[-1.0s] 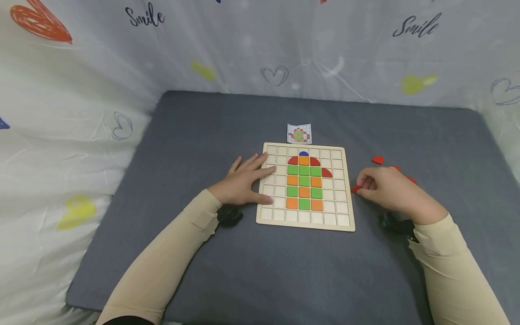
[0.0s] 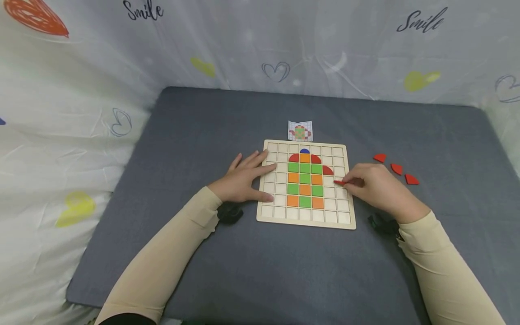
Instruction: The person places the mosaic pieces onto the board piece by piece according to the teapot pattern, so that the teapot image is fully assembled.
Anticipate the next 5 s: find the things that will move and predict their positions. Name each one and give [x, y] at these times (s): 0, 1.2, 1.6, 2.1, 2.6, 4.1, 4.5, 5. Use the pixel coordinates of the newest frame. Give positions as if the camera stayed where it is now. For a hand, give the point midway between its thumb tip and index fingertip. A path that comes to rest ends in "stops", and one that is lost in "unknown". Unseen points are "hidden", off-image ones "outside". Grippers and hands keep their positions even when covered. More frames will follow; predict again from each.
red quarter-circle mosaic piece: [380, 158] [380, 158] [380, 158] [380, 158] hidden [370, 173] [361, 182] [347, 193]
right hand: [342, 187] [341, 189] [339, 188] [338, 186] [367, 161] [366, 178] [360, 183] [346, 198]

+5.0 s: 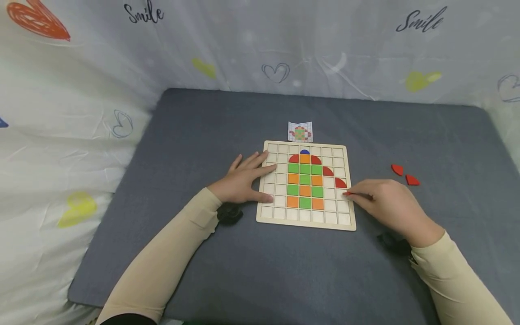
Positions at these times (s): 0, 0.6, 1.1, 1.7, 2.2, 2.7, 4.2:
right hand: [346, 198] [343, 202] [342, 201] [342, 199] [340, 201] [344, 197] [397, 201]

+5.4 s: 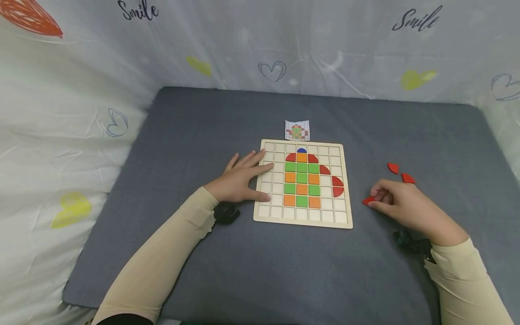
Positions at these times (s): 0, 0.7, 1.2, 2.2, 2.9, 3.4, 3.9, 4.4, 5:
red quarter-circle mosaic piece: [369, 200] [344, 200] [329, 203] stops
right hand: [369, 204] [344, 203] [329, 205] [324, 206] [323, 205] [329, 201] [352, 186] [385, 170] [404, 171]

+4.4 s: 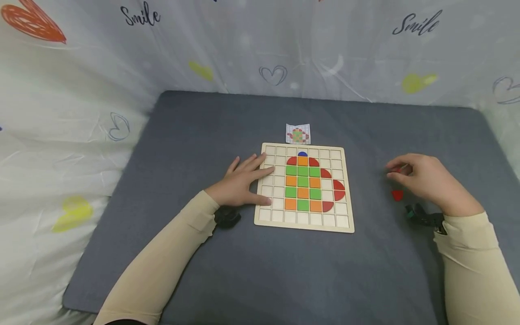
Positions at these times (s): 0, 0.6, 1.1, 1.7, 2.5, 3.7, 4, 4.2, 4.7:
red quarter-circle mosaic piece: [409, 182] [409, 182] [408, 180] [409, 180] [389, 173] [322, 173] [311, 174] [303, 173] [286, 178]
right hand: [386, 173] [405, 175] [408, 182] [407, 183] [385, 177] [320, 177] [309, 176] [302, 175] [287, 178]

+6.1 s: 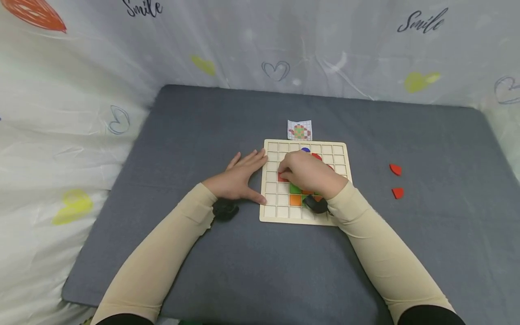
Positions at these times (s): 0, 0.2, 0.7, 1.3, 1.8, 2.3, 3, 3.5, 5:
red quarter-circle mosaic piece: [396, 170] [396, 170] [396, 170] [396, 170] [396, 170] [396, 170] [396, 170] [394, 167] [343, 161]
right hand: [281, 179] [280, 177] [281, 175] [305, 161] [329, 162] [366, 162] [392, 166] [390, 168] [341, 158]

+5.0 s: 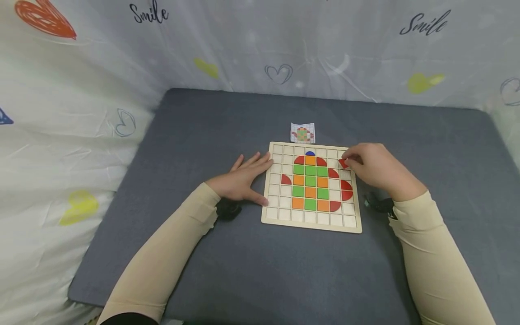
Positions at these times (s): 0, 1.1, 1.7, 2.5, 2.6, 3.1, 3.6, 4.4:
red quarter-circle mosaic piece: [344, 163] [278, 176] stops
right hand: [344, 161] [275, 174] [272, 177] [271, 179] [271, 180] [272, 180] [272, 176] [308, 178]

